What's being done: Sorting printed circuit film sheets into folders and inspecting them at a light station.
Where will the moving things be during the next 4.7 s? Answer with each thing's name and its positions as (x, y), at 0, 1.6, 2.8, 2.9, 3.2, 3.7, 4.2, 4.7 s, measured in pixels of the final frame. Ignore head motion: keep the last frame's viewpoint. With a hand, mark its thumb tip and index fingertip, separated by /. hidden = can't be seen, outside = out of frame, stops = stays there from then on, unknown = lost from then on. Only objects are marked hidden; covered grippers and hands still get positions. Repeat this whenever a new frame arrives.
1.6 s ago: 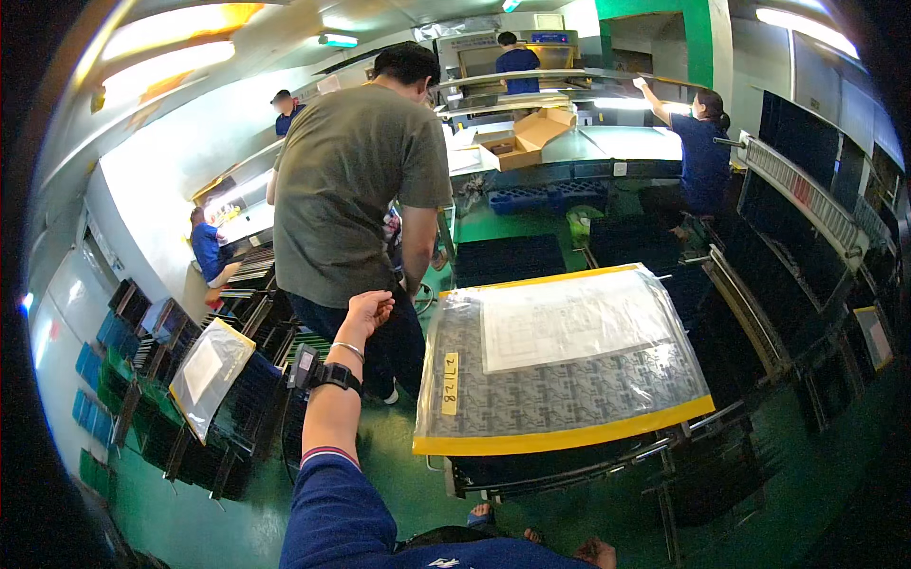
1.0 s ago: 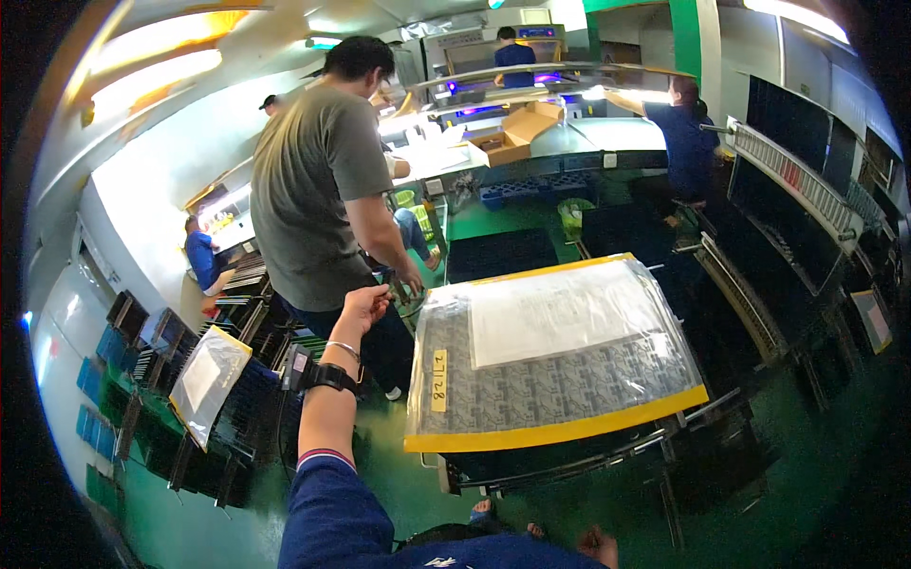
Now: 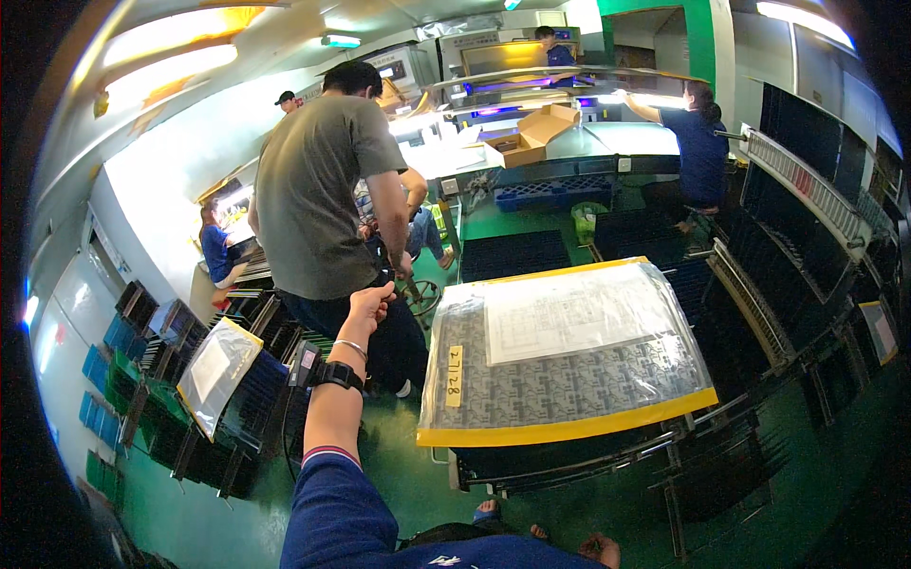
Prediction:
small black stick-shaped item: (384, 280) (363, 323) (305, 388) (305, 392) (307, 420) outside outside outside
left hand: (392, 282)/(390, 293) (364, 321)/(361, 328) (307, 398)/(313, 404) (308, 401)/(313, 407) (313, 427)/(313, 437) outside outside outside
right hand: (598, 543)/(588, 537) (579, 558)/(584, 547) outside outside outside outside outside outside

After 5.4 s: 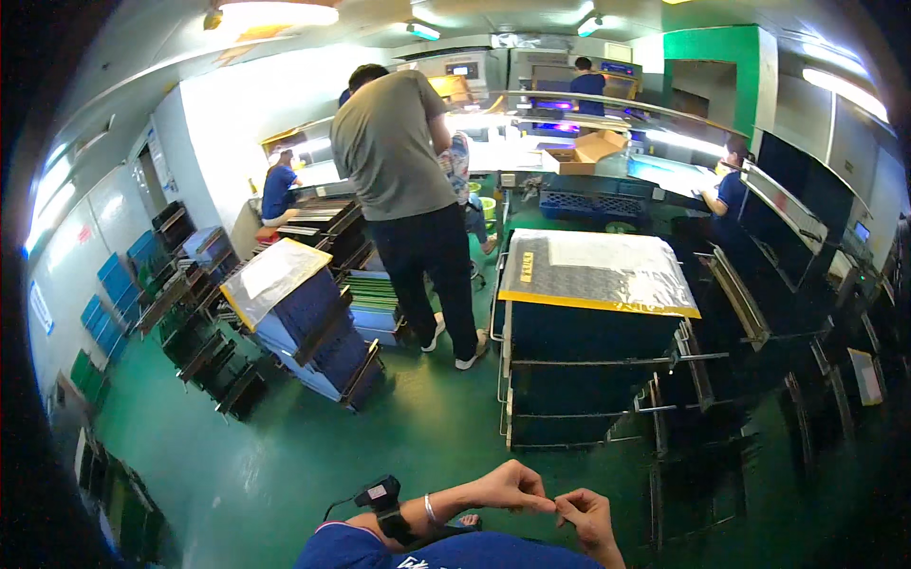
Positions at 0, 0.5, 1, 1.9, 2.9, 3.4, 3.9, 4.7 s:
small black stick-shaped item: (555, 506) (556, 505) (587, 493) (558, 506) (563, 504) (568, 509) (572, 502) (446, 292)
left hand: (550, 508)/(536, 507) (552, 511)/(550, 510) (556, 486)/(541, 500) (549, 512)/(551, 510) (554, 511)/(551, 511) (559, 515)/(562, 512) (565, 501)/(563, 504) (437, 289)/(442, 304)
right hand: (559, 501)/(559, 504) (567, 501)/(567, 503) (591, 490)/(587, 490) (569, 497)/(566, 499) (573, 502)/(572, 500) (578, 503)/(578, 501) (583, 498)/(583, 498) (626, 516)/(624, 511)

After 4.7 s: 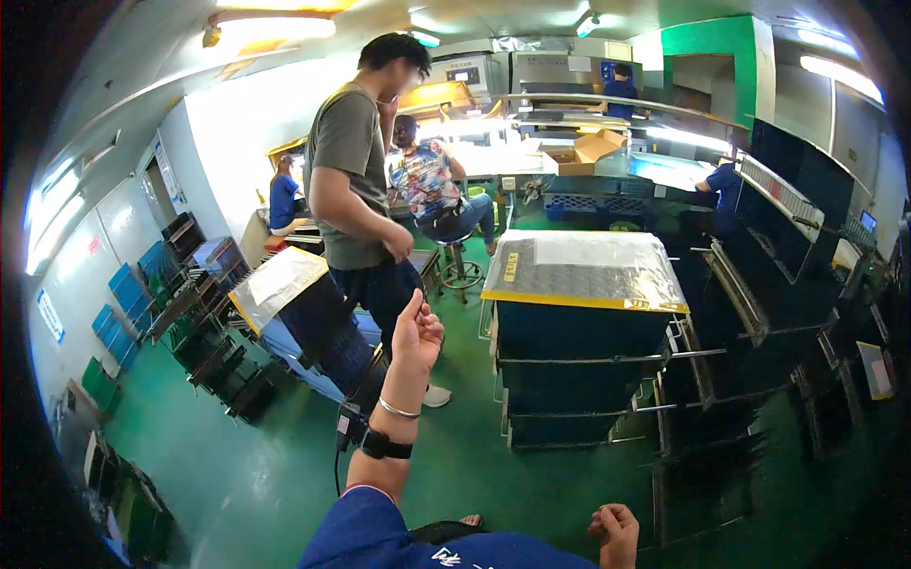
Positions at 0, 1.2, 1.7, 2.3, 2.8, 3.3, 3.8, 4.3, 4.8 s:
small black stick-shaped item: (423, 292) (435, 282) (627, 538) outside hidden hidden hidden hidden hidden
left hand: (415, 289)/(419, 303) (430, 288)/(436, 305) (619, 553)/(619, 551) outside unknown
right hand: (606, 514)/(604, 510) (637, 533)/(633, 529) (626, 547)/(630, 543) outside unknown

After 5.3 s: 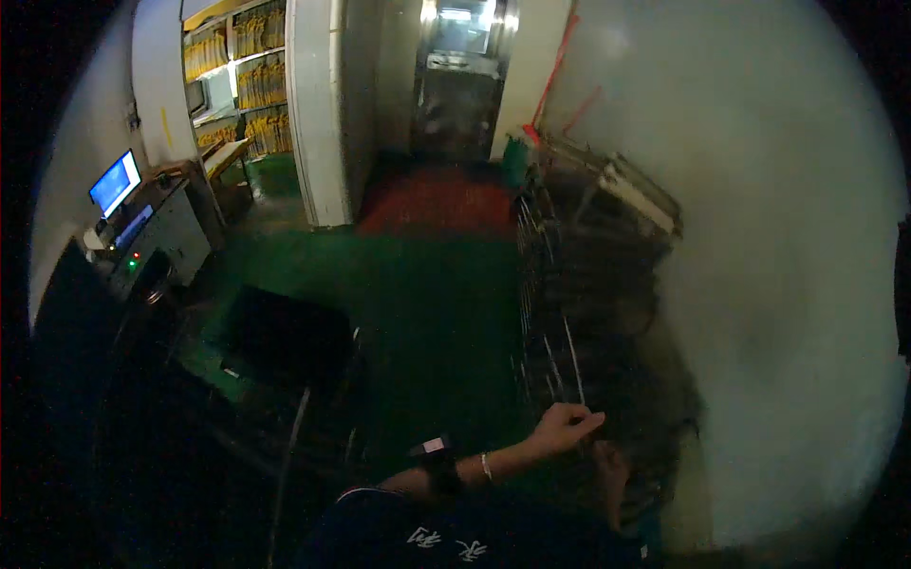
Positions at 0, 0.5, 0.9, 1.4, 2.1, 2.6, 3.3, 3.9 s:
small black stick-shaped item: (592, 438) (466, 224) (360, 168) (273, 144) (232, 109) (260, 108) (273, 91) (235, 99)
left hand: (603, 413)/(590, 429) (455, 206)/(454, 220) (352, 168)/(353, 178) (270, 146)/(272, 152) (224, 120)/(225, 123) (257, 106)/(258, 109) (251, 96)/(252, 98) (222, 95)/(221, 97)
right hand: (597, 447)/(603, 439) (468, 229)/(467, 234) (358, 161)/(358, 164) (273, 137)/(273, 142) (236, 105)/(239, 104) (261, 108)/(263, 108) (274, 88)/(275, 89) (235, 97)/(235, 97)

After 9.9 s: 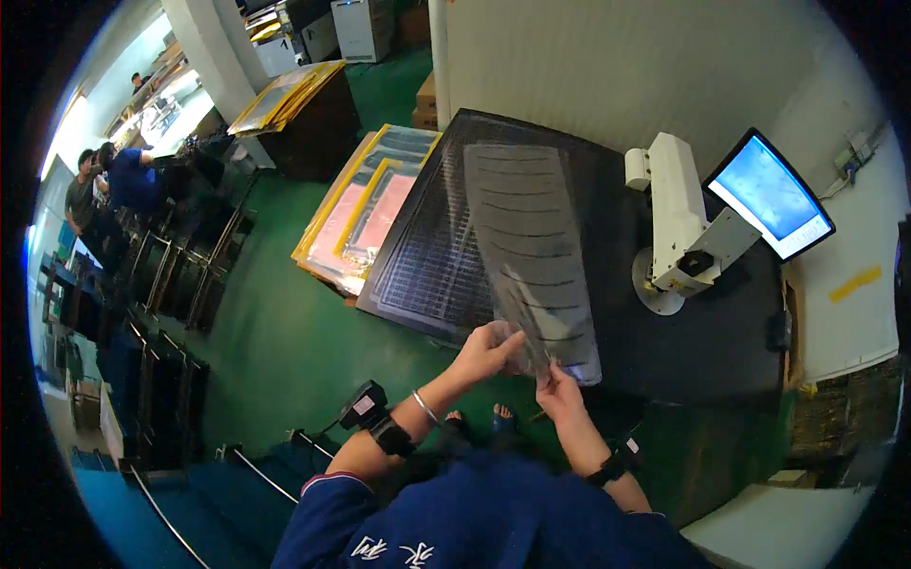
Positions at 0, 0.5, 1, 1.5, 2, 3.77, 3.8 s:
translucent film sheet with black lines: (531, 256) (546, 273) (579, 250) (588, 220) (418, 171) (267, 213) (268, 217)
left hand: (523, 336)/(519, 339) (455, 338)/(448, 314) (456, 328)/(447, 309) (398, 331)/(401, 323) (244, 200)/(261, 194) (187, 214)/(199, 207) (193, 220)/(204, 216)
right hand: (557, 361)/(550, 354) (574, 374)/(574, 368) (598, 363)/(592, 358) (594, 354)/(599, 335) (458, 282)/(477, 262) (361, 198)/(370, 189) (355, 200)/(364, 190)

